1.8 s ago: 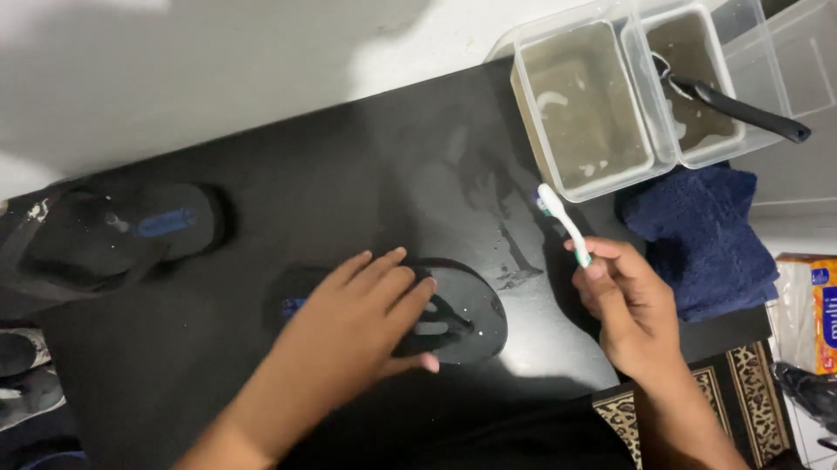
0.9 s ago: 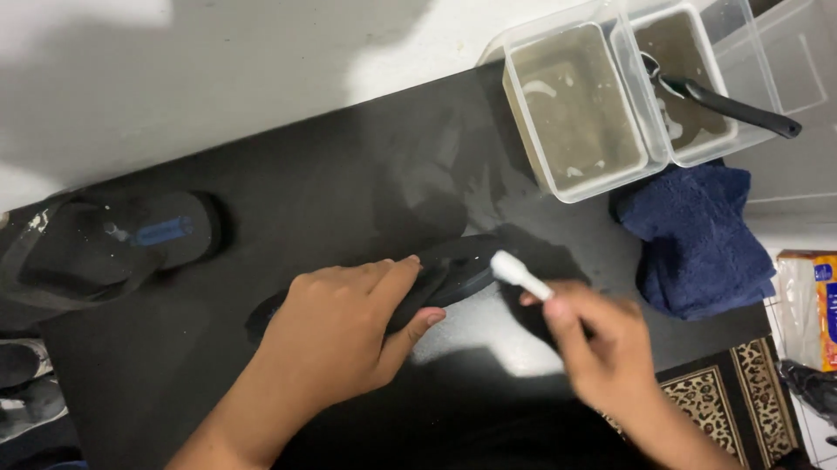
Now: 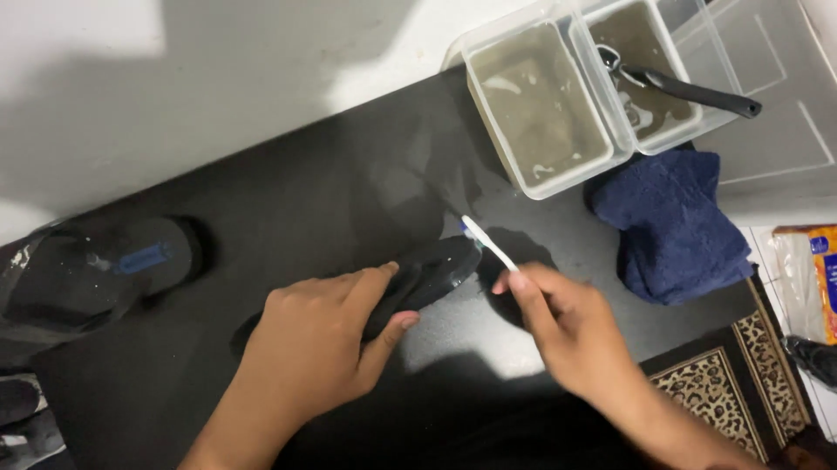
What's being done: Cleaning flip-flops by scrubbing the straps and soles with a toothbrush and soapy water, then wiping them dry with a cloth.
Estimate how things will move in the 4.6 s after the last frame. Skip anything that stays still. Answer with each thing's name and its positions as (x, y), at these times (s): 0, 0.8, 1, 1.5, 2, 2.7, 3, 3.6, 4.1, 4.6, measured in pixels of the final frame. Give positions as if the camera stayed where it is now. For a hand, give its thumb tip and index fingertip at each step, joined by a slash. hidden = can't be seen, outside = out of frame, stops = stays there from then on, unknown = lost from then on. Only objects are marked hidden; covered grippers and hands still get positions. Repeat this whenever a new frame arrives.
white and green toothbrush: (511, 266) (500, 304) (475, 324) (498, 264) (507, 293) (457, 324) (494, 264) (573, 248) (669, 138) (647, 110)
black scrub brush: (685, 90) (685, 90) (685, 90) (685, 90) (685, 90) (685, 90) (685, 90) (685, 90) (685, 90) (672, 61)
left hand: (409, 319)/(391, 271) (409, 315)/(389, 271) (411, 315)/(387, 273) (411, 315)/(390, 269) (408, 312)/(386, 278) (414, 313)/(375, 297) (414, 311)/(371, 304) (411, 316)/(382, 291) (413, 316)/(375, 303) (413, 316)/(373, 307)
right hand: (513, 280)/(495, 298) (506, 314)/(497, 304) (481, 335)/(469, 310) (509, 273)/(483, 284) (509, 306)/(496, 292) (477, 337)/(466, 309) (517, 274)/(488, 293) (594, 276)/(569, 238) (672, 141)/(684, 126) (675, 67)/(683, 60)

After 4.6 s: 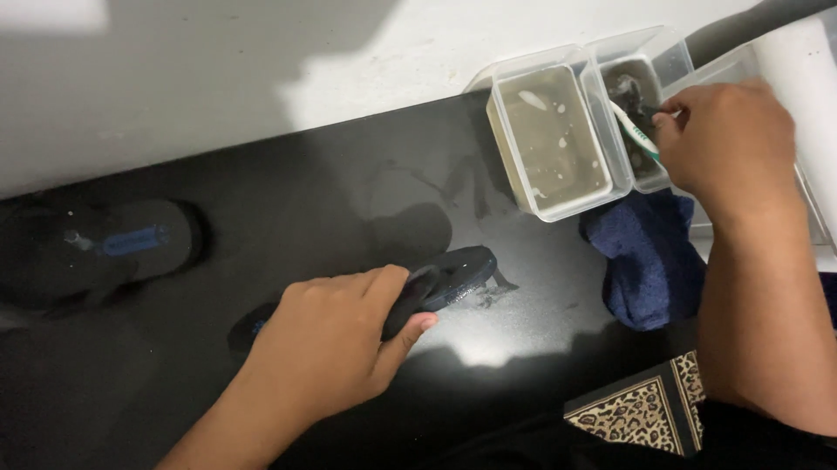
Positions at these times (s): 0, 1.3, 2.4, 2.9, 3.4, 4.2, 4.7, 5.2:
black flip-flop with blue logo: (370, 300) (373, 298) (372, 299) (364, 305) (367, 296) (383, 312) stops
black scrub brush: (662, 112) (709, 105) (737, 118) (496, 313) (537, 271) (563, 294) stops
left hand: (425, 321)/(383, 310) (427, 320)/(383, 311) (428, 323)/(387, 305) (429, 322)/(383, 308) (429, 316)/(381, 305) (438, 353)/(404, 319) (442, 343)/(405, 312) (440, 334)/(403, 305)
right hand: (662, 117)/(668, 113) (723, 105)/(706, 104) (725, 127)/(744, 98) (519, 327)/(476, 301) (551, 269)/(526, 257) (545, 299)/(525, 283) (550, 294)/(534, 272) (566, 282)/(544, 270)

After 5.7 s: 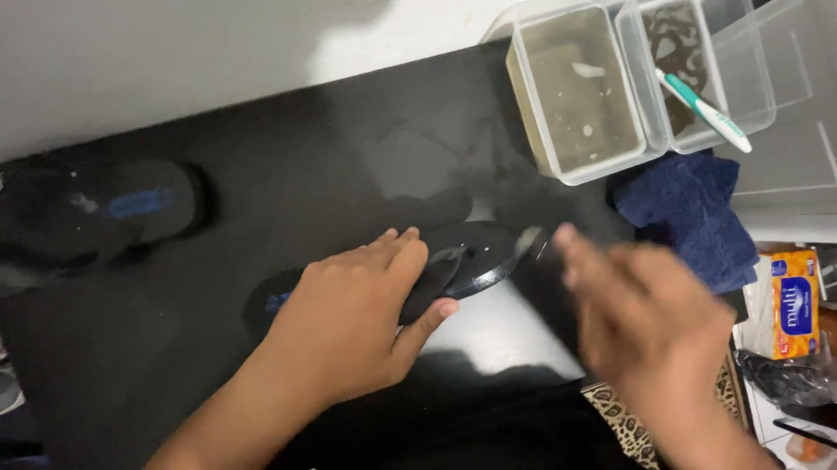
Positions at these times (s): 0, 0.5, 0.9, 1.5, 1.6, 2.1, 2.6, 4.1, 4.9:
black scrub brush: (575, 268) (577, 282) (551, 245) (570, 257) (585, 279) (603, 273) (593, 294) (545, 237) (554, 248)
left hand: (451, 307)/(414, 270) (449, 307)/(412, 274) (453, 322)/(415, 285) (456, 317)/(415, 286) (456, 317)/(418, 286) (453, 317)/(419, 273) (455, 317)/(417, 276) (460, 332)/(424, 284) (459, 316)/(418, 287)
right hand: (589, 263)/(566, 236) (582, 278)/(561, 264) (539, 241)/(522, 215) (547, 254)/(531, 224) (572, 276)/(552, 247) (599, 249)/(560, 251) (575, 261)/(546, 261) (531, 229)/(504, 216) (528, 245)/(511, 228)

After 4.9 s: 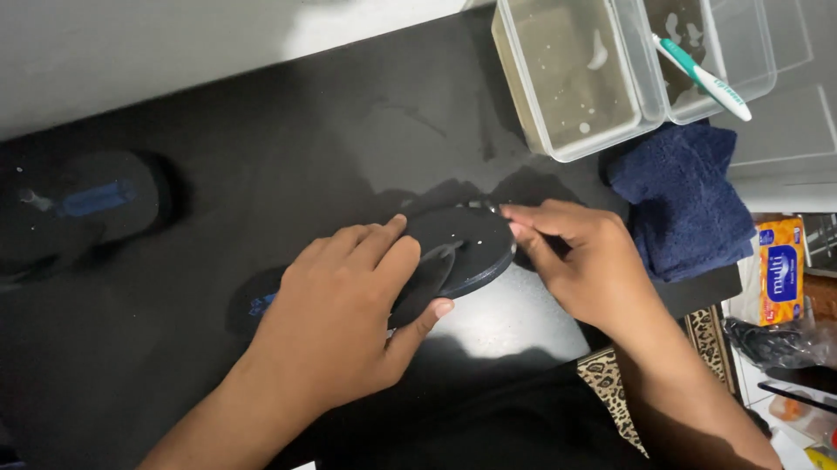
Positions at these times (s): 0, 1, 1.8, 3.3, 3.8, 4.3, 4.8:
black scrub brush: (543, 232) (578, 229) (559, 259) (574, 264) (595, 280) (762, 45) (713, 67)
left hand: (444, 308)/(401, 279) (441, 295)/(402, 269) (436, 289)/(396, 255) (449, 316)/(412, 271) (445, 318)/(409, 276) stops
right hand: (515, 229)/(497, 212) (565, 217)/(550, 198) (534, 240)/(523, 229) (564, 265)/(546, 230) (602, 271)/(585, 258) (747, 56)/(767, 38) (720, 180)/(712, 178)

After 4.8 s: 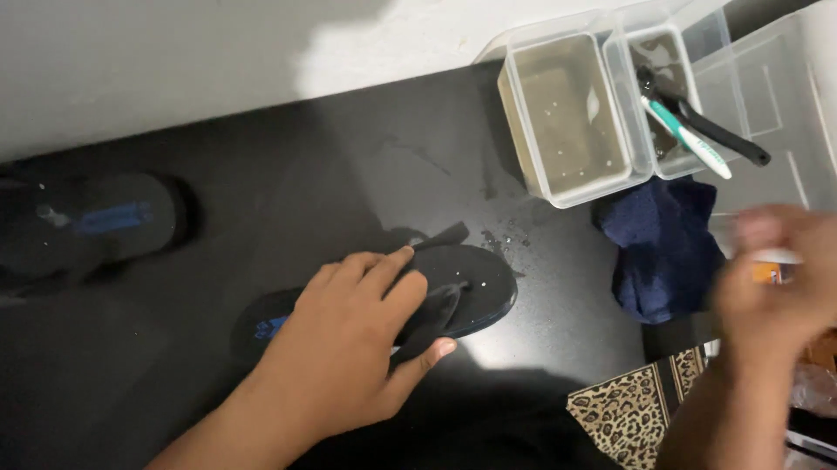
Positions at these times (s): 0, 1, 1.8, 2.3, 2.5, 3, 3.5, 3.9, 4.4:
black flip-flop with blue logo: (377, 308) (282, 300) (368, 343) (368, 331) (369, 331) (382, 336) (382, 317) (391, 285) (382, 287)
dark blue cloth: (660, 248) (380, 141) (651, 300) (495, 315) (497, 309) (543, 308) (558, 365) (518, 305) (519, 353)
left hand: (446, 350)/(411, 306) (257, 384)/(311, 236) (403, 403)/(413, 314) (427, 372)/(415, 336) (428, 376)/(414, 336) (425, 403)/(428, 312) (415, 379)/(432, 269) (448, 362)/(427, 249) (350, 303)/(411, 244)
right hand: (707, 229)/(700, 227) (362, 199)/(372, 114) (631, 331)/(640, 298) (517, 348)/(514, 311) (518, 364)/(516, 353) (560, 328)/(569, 295) (565, 377)/(519, 348) (515, 306)/(525, 278) (508, 354)/(505, 330)

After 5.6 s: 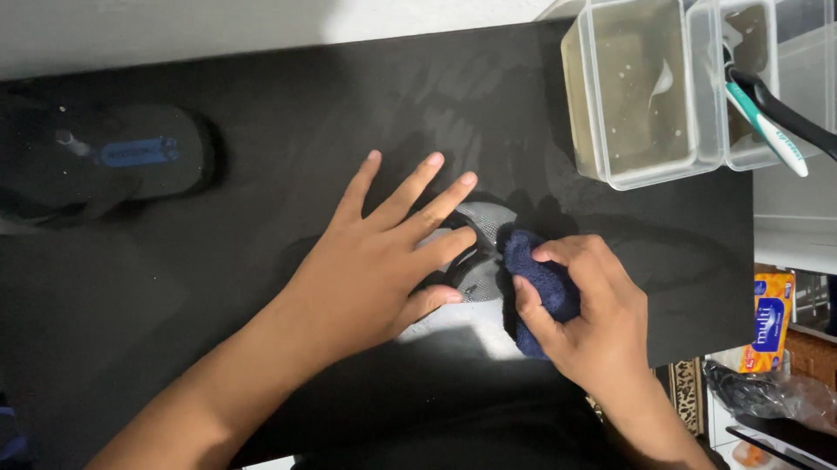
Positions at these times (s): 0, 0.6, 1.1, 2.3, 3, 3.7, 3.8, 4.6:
black flip-flop with blue logo: (412, 261) (410, 258) (410, 262) (422, 250) (446, 223) (433, 246) (426, 242) (429, 198)
dark blue cloth: (543, 290) (508, 288) (523, 292) (582, 315) (562, 377) (484, 204) (456, 236) (420, 266)
left hand: (459, 301)/(463, 240) (459, 300)/(466, 232) (457, 301)/(464, 235) (441, 300)/(458, 237) (401, 228)/(434, 163) (412, 207)/(442, 157) (405, 198)/(431, 155) (377, 180)/(420, 180)
right hand: (520, 278)/(539, 261) (496, 309)/(490, 264) (514, 291)/(507, 260) (565, 301)/(583, 262) (587, 398)/(587, 348) (482, 188)/(487, 132) (447, 242)/(447, 191) (431, 269)/(419, 231)

